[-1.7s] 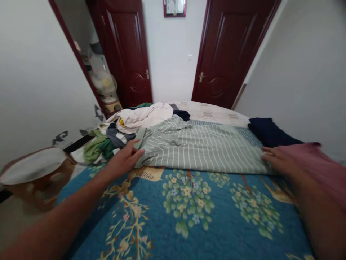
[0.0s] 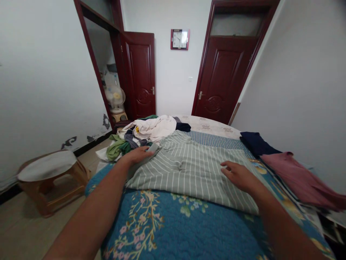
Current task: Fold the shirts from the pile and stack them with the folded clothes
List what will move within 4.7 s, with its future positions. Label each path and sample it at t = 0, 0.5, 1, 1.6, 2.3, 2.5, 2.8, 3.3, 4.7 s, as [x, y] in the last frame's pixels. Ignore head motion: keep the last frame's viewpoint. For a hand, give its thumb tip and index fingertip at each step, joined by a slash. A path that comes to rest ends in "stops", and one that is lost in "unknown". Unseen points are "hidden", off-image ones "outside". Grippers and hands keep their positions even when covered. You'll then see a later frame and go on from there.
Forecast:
left hand: [154, 153]/[153, 152] [153, 154]/[155, 154] [144, 152]/[142, 149] [158, 154]/[157, 157] [140, 177]/[140, 170] [140, 176]/[142, 171] [141, 179]/[141, 173] [133, 177]/[136, 173] [160, 158]/[160, 154]
right hand: [223, 169]/[220, 167] [202, 169]/[199, 168] [202, 169]/[199, 169] [198, 170]/[198, 169] [192, 164]/[191, 163] [178, 161]/[180, 158] [183, 158]/[183, 156] [183, 159]/[182, 154] [184, 163]/[182, 154]

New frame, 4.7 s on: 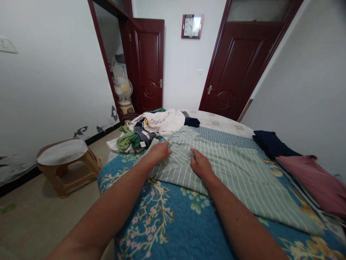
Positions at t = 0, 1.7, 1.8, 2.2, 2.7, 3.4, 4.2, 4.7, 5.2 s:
green shirt with white stripes: [208, 166] [208, 166] [207, 166] [208, 166] [205, 166] [196, 169] [196, 171] stops
left hand: [170, 152]/[169, 147] [166, 142]/[163, 141] [164, 142]/[161, 139] [165, 135]/[164, 133] [187, 154]/[185, 148] stops
right hand: [193, 158]/[191, 149] [185, 160]/[189, 152] [185, 160]/[189, 152] [185, 159]/[189, 151] [208, 155]/[208, 155] [253, 149]/[253, 145] [259, 149]/[258, 148] [257, 147]/[255, 145] [258, 150]/[258, 147]

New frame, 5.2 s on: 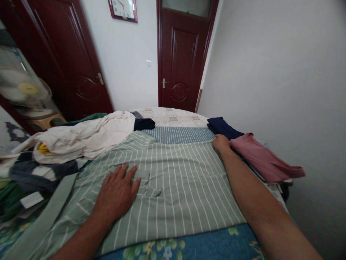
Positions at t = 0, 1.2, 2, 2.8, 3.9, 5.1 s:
green shirt with white stripes: [164, 185] [167, 185] [167, 185] [158, 190] [171, 189] [167, 190]
left hand: [137, 180]/[136, 168] [138, 180]/[127, 166] [124, 176]/[121, 163] [113, 164]/[123, 168] [128, 179]/[126, 162] [126, 182]/[126, 160]
right hand: [215, 141]/[214, 138] [178, 150]/[182, 143] [197, 141]/[200, 140] [145, 139]/[144, 138] [219, 147]/[216, 142] [207, 140]/[208, 137]

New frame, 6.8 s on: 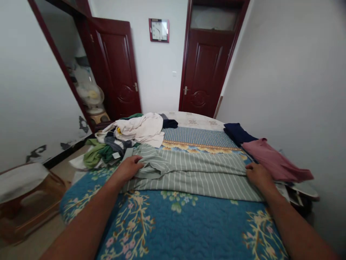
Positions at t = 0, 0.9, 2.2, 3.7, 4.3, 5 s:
left hand: [148, 164]/[145, 160] [150, 171]/[150, 170] [148, 167]/[150, 163] [139, 155]/[141, 147] [139, 158]/[139, 147] [151, 162]/[157, 158]
right hand: [248, 170]/[245, 168] [237, 165]/[234, 162] [174, 173]/[171, 174] [170, 179]/[165, 179] [170, 180]/[165, 179] [160, 193]/[158, 181]

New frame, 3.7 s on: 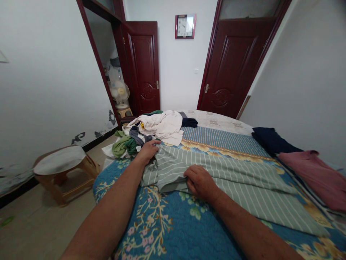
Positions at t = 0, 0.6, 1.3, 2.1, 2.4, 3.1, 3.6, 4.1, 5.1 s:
green shirt with white stripes: [209, 175] [209, 175] [209, 176] [210, 177] [208, 176] [207, 176] [209, 176] [209, 174] [202, 172]
left hand: [159, 150]/[162, 143] [159, 153]/[159, 143] [171, 159]/[176, 156] [170, 157]/[165, 148] [169, 158]/[166, 149] [170, 169]/[175, 169] [172, 169]/[177, 165] [173, 160]/[173, 158] [182, 164]/[184, 156]
right hand: [190, 180]/[184, 179] [190, 180]/[184, 179] [180, 193]/[177, 179] [167, 195]/[168, 182] [168, 193]/[170, 178] [182, 185]/[174, 179] [176, 181]/[177, 183] [186, 158]/[187, 162] [182, 164]/[187, 155]

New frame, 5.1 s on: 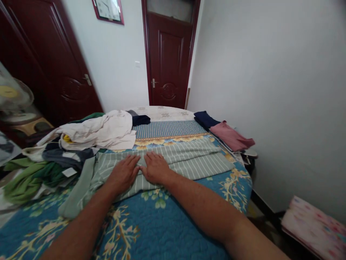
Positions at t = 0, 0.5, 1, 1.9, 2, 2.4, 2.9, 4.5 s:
left hand: [139, 167]/[141, 159] [140, 168]/[142, 159] [140, 164]/[142, 159] [142, 158]/[142, 152] [143, 158]/[142, 152] [143, 158]/[142, 152] [143, 158]/[142, 152] [145, 157]/[141, 151]
right hand: [139, 168]/[144, 156] [181, 154]/[184, 146] [200, 145]/[202, 138] [205, 136]/[203, 134] [206, 135]/[203, 134] [207, 136]/[206, 135] [210, 135]/[210, 137] [216, 145]/[218, 147]

